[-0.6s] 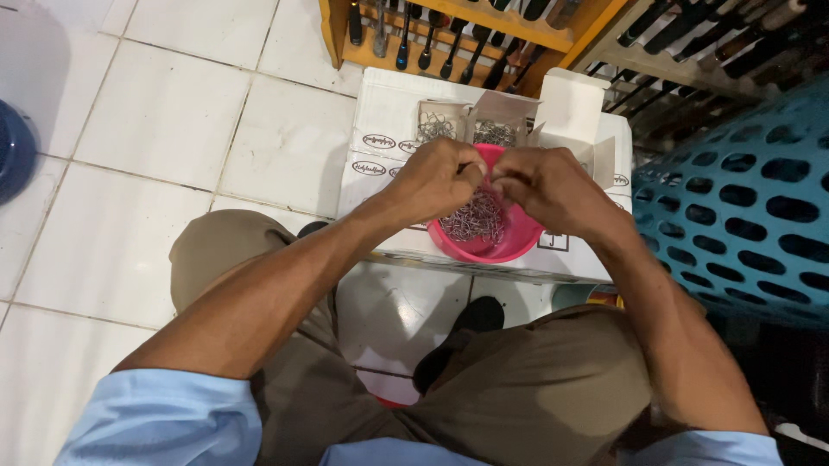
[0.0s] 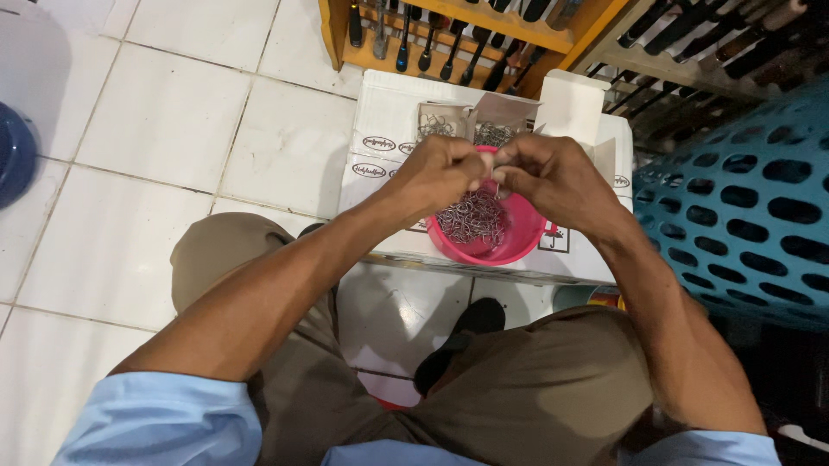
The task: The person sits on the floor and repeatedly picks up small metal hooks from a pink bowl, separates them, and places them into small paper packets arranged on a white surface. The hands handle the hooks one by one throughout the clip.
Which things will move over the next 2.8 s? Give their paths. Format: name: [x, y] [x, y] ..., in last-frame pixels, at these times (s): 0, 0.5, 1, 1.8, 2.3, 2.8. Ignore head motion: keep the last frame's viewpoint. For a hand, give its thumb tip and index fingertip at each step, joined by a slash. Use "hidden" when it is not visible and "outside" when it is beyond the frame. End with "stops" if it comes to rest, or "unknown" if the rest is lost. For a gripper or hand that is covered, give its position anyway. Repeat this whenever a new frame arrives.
small metal hook: [496, 186] [464, 181] [467, 179] [531, 127] hidden hidden
left hand: [476, 169]/[486, 184] [473, 118]/[493, 163] [470, 111]/[493, 161] [470, 112]/[480, 125] [467, 118]/[483, 130] [470, 123]/[480, 138]
right hand: [495, 177]/[490, 168] [477, 182]/[474, 179] [479, 174]/[477, 173] [538, 123]/[531, 119] [502, 151]/[490, 149] [447, 200]/[465, 201]

